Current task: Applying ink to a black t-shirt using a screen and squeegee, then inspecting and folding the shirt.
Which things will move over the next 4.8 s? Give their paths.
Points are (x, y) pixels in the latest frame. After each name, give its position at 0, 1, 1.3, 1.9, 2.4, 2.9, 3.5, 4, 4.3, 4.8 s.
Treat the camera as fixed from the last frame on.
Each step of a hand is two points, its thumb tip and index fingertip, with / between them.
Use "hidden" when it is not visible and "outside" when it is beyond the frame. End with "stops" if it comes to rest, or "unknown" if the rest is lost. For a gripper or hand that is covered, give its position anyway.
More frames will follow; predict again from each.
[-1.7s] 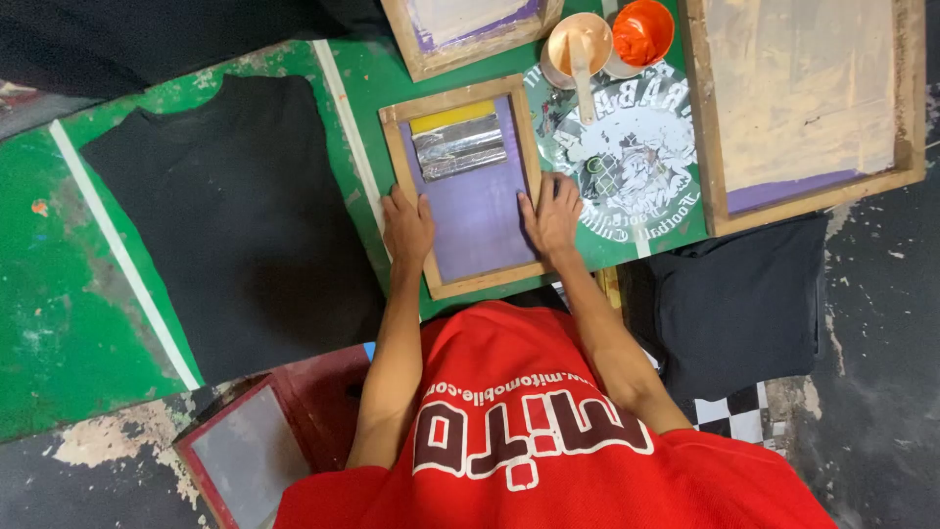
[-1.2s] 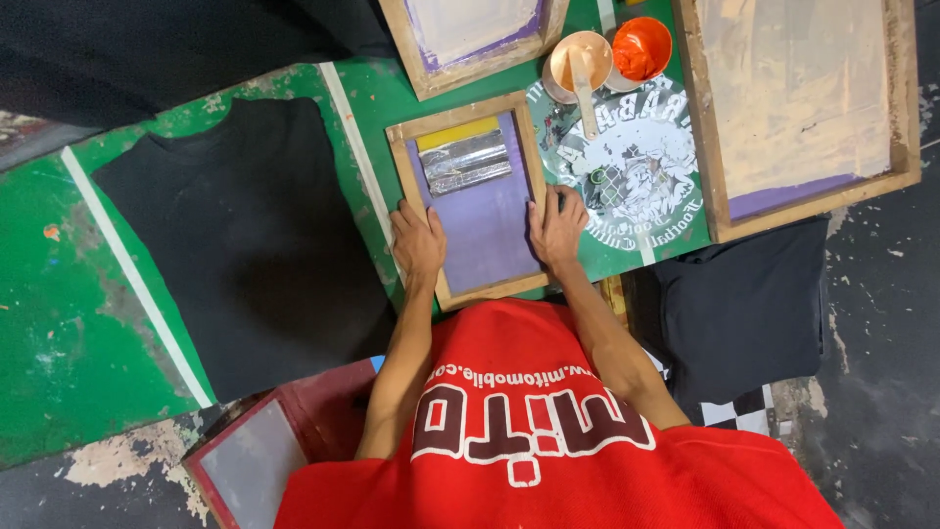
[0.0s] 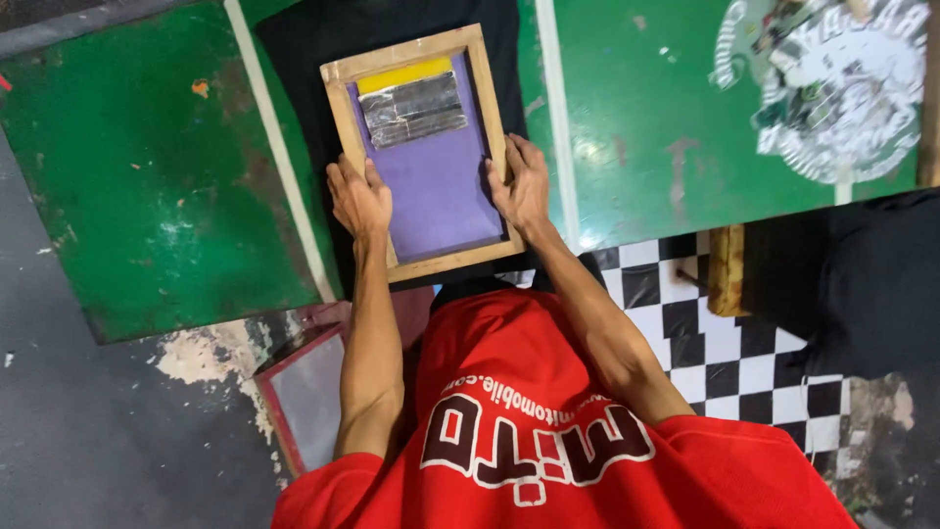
small wooden screen frame with purple mesh: (426, 154) (418, 152) (417, 153) (419, 152) (418, 150) (415, 148) (407, 147) (410, 160) (406, 156) (403, 154)
metal squeegee with yellow blade: (411, 103) (406, 102) (406, 102) (406, 102) (406, 102) (406, 102) (396, 102) (394, 119) (400, 184) (405, 174)
left hand: (369, 162)/(342, 155) (362, 157)/(339, 149) (362, 159)/(339, 151) (364, 158)/(339, 151) (367, 162)/(342, 153) (368, 160)/(343, 152) (408, 145)/(395, 81) (401, 146)/(391, 92) (401, 211)/(400, 158) (392, 183)/(395, 160)
right hand: (487, 162)/(502, 137) (476, 160)/(493, 137) (475, 161)/(491, 137) (478, 158)/(493, 137) (476, 159)/(494, 142) (477, 158)/(498, 140) (464, 157)/(486, 137) (461, 167)/(483, 148) stops

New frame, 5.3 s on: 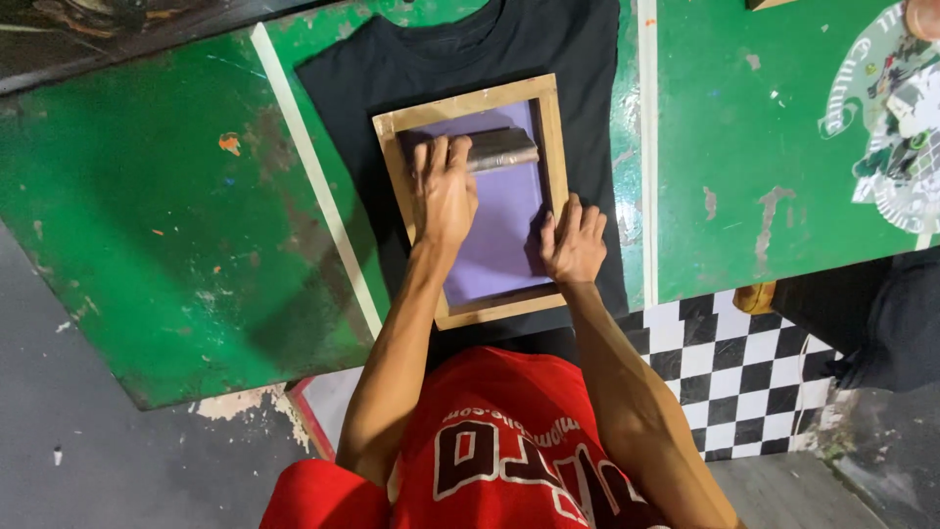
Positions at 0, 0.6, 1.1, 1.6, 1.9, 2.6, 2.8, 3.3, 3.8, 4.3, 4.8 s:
metal squeegee with yellow blade: (482, 153) (477, 146) (480, 192) (488, 274) (479, 157) (491, 294) (485, 271) (481, 154) (495, 294) (481, 154) (482, 218)
left hand: (460, 173)/(465, 142) (462, 170)/(466, 127) (468, 203)/(470, 173) (475, 280)/(482, 248) (462, 175)/(469, 136) (480, 310)/(484, 275) (476, 289)/(478, 247) (471, 165)/(471, 132) (487, 311)/(488, 274) (468, 168)/(474, 131) (470, 230)/(481, 196)

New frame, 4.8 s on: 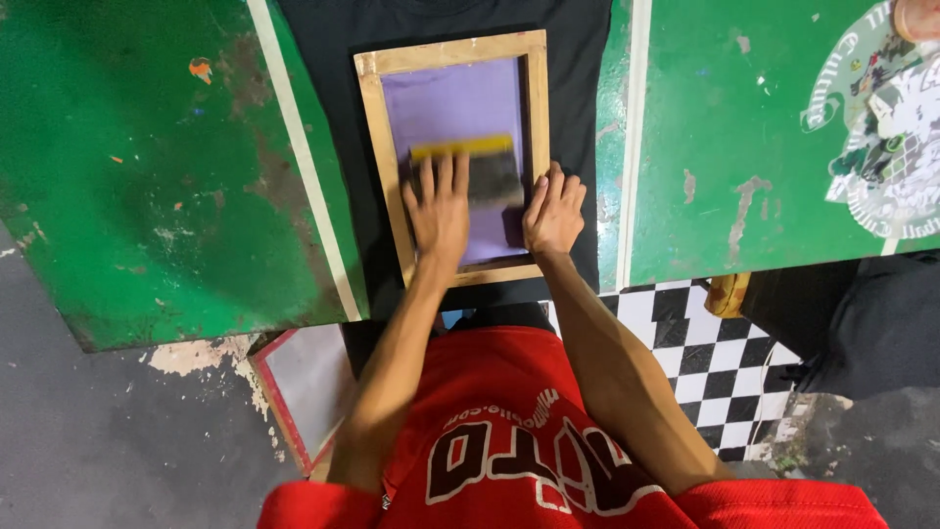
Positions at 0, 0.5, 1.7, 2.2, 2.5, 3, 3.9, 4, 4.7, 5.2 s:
small wooden screen frame with purple mesh: (458, 157) (463, 162) (459, 149) (463, 163) (476, 187) (475, 189) (474, 157) (469, 152) stops
metal squeegee with yellow blade: (464, 172) (465, 193) (455, 98) stops
left hand: (452, 188)/(465, 151) (458, 213)/(464, 168) (441, 265)/(424, 239) (433, 271)/(423, 249) (432, 283)/(424, 255) (428, 283)/(420, 252) (432, 276)/(432, 250) (437, 276)/(432, 252) (452, 143)/(481, 77) (467, 136)/(471, 67)
right hand: (543, 180)/(553, 162) (546, 182)/(556, 163) (511, 277)/(532, 215) (538, 270)/(538, 245) (550, 289)/(553, 259) (553, 290)/(554, 259) (545, 270)/(547, 244) (541, 266)/(544, 242) (540, 176)/(548, 144) (541, 177)/(543, 147)

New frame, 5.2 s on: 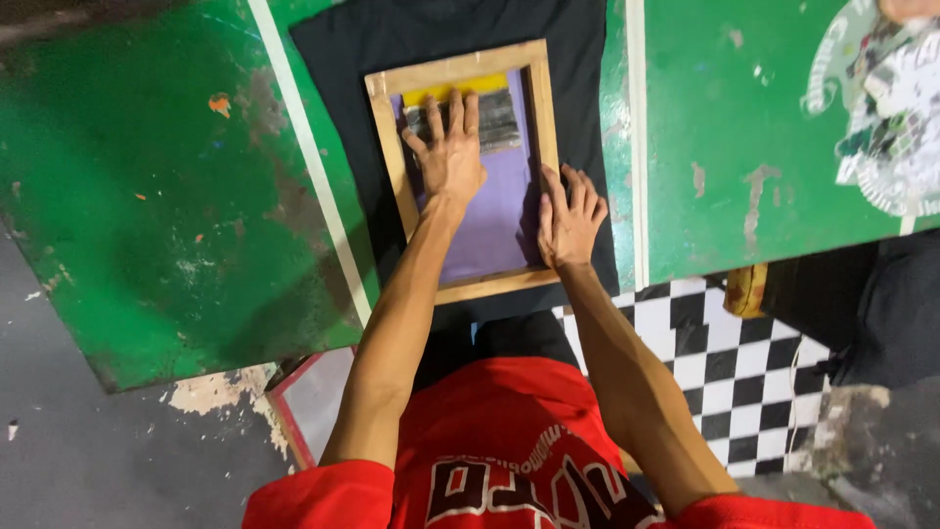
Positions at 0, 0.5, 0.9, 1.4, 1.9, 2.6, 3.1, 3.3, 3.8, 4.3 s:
metal squeegee with yellow blade: (461, 119) (469, 223) (468, 204) (463, 115) (474, 259) (458, 124) (471, 274) (468, 227) (463, 133) (471, 271)
left hand: (470, 159)/(471, 93) (470, 239)/(480, 192) (471, 233)/(477, 175) (459, 154)/(471, 94) (473, 285)/(483, 239) (457, 164)/(466, 106) (473, 301)/(481, 253) (473, 260)/(478, 201) (461, 167)/(470, 112) (475, 293)/(479, 244)

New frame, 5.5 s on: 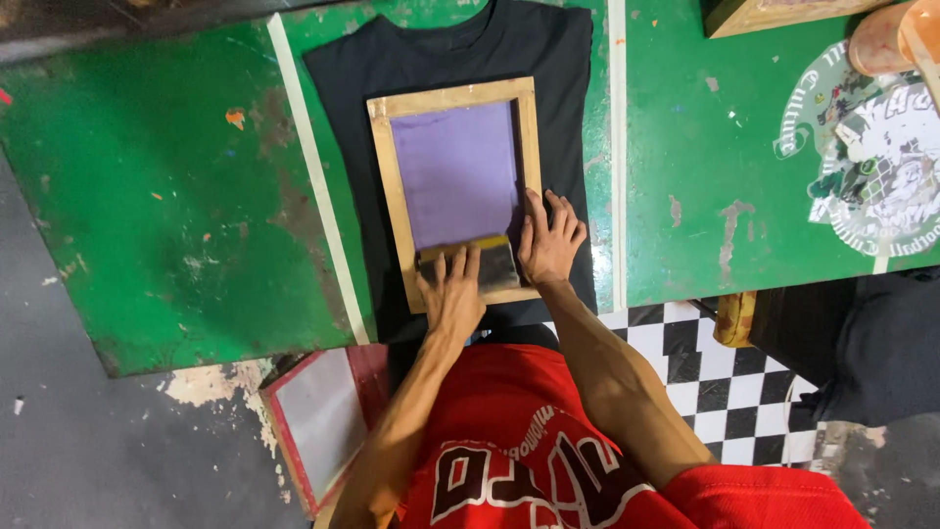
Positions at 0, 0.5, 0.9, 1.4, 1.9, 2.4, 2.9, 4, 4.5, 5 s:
metal squeegee with yellow blade: (467, 266) (460, 152) (456, 159) (456, 159) (456, 159) (456, 159) (456, 159) (464, 146) (462, 133) (463, 205)
left hand: (474, 297)/(476, 246) (453, 186)/(467, 125) (450, 290)/(429, 251) (437, 294)/(433, 275) (424, 308)/(425, 278) (422, 304)/(421, 277) (439, 304)/(429, 287) (464, 189)/(467, 139) (460, 176)/(464, 121) (472, 245)/(469, 184)
right hand: (527, 218)/(527, 189) (532, 220)/(532, 194) (530, 214)/(531, 185) (530, 290)/(532, 259) (543, 288)/(544, 258) (544, 291)/(545, 260) (544, 291)/(547, 267) (538, 215)/(545, 187) (534, 213)/(541, 186) (530, 202)/(538, 177)

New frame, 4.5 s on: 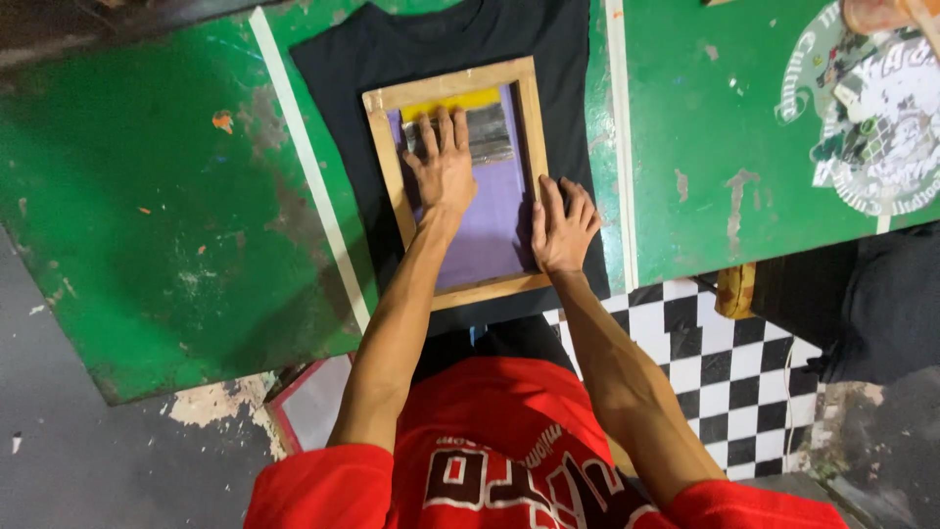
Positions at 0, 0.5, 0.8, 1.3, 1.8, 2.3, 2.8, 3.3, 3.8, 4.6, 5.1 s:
metal squeegee with yellow blade: (457, 129) (462, 207) (470, 270) (452, 125) (473, 258) (458, 144) (468, 213) (468, 185) (461, 158) (454, 136) (470, 256)
left hand: (456, 170)/(456, 112) (472, 242)/(465, 179) (473, 290)/(473, 246) (452, 156)/(451, 107) (468, 280)/(471, 242) (453, 177)/(454, 123) (459, 235)/(461, 191) (465, 220)/(459, 161) (454, 182)/(458, 136) (447, 167)/(449, 113) (463, 270)/(467, 231)

